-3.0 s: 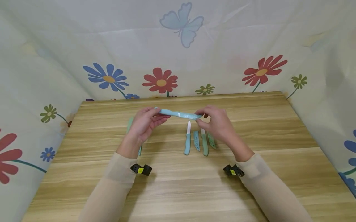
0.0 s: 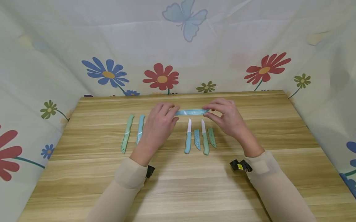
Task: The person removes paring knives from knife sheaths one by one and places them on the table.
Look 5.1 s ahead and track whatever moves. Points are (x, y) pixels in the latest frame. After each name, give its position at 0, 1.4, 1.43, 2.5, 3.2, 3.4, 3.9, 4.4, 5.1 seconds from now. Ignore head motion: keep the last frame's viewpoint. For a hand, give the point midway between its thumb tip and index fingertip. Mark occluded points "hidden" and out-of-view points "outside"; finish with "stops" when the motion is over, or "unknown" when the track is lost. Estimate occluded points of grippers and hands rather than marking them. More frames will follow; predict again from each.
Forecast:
blue paring knife with white blade: (182, 112) (181, 115) (181, 115) (185, 120) stops
blue knife sheath: (196, 112) (195, 115) (194, 115) (193, 121) stops
left hand: (175, 113) (174, 116) (174, 116) (178, 121) stops
right hand: (199, 113) (195, 114) (195, 114) (189, 121) stops

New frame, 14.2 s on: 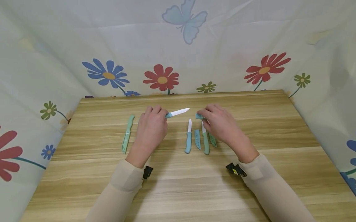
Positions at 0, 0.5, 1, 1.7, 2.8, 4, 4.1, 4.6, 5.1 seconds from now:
blue paring knife with white blade: (169, 115) (164, 121) (165, 125) (166, 131) (168, 133) (171, 134) (170, 135) (167, 135) (171, 134)
blue knife sheath: (200, 117) (199, 119) (193, 122) (185, 125) (180, 128) (176, 129) (176, 129) (175, 130) (178, 134)
left hand: (163, 116) (160, 117) (161, 121) (162, 127) (162, 131) (167, 134) (166, 134) (164, 135) (166, 137)
right hand: (196, 118) (192, 119) (186, 123) (182, 124) (181, 133) (176, 133) stops

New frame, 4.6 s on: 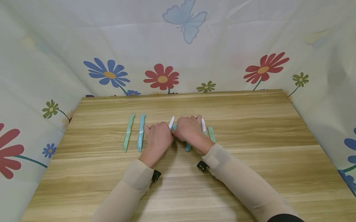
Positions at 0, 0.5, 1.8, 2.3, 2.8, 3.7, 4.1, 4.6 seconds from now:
blue paring knife with white blade: (170, 129) (173, 129) (175, 132) (178, 130) stops
blue knife sheath: (175, 129) (178, 133) (181, 135) (181, 136) hidden hidden hidden hidden
blue paring knife with white blade: (188, 147) (188, 147) (188, 146) (187, 147) (194, 136) stops
left hand: (165, 134) (166, 136) (170, 136) (165, 131) (154, 123) (140, 117) stops
right hand: (174, 132) (176, 133) (179, 134) (178, 132) (172, 130) (163, 133) (160, 135) (158, 137)

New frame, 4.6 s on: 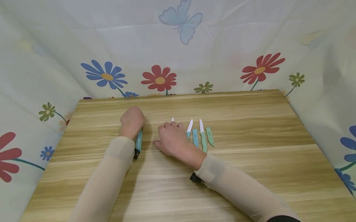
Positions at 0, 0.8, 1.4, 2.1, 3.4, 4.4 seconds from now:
blue paring knife in sheath: (140, 135) (144, 132) (145, 130) (148, 125) (168, 116) (182, 115)
left hand: (137, 119) (138, 121) (138, 120) (139, 116) (152, 109) (162, 112)
right hand: (156, 138) (146, 147) (148, 146) (154, 140) (180, 123) (194, 116)

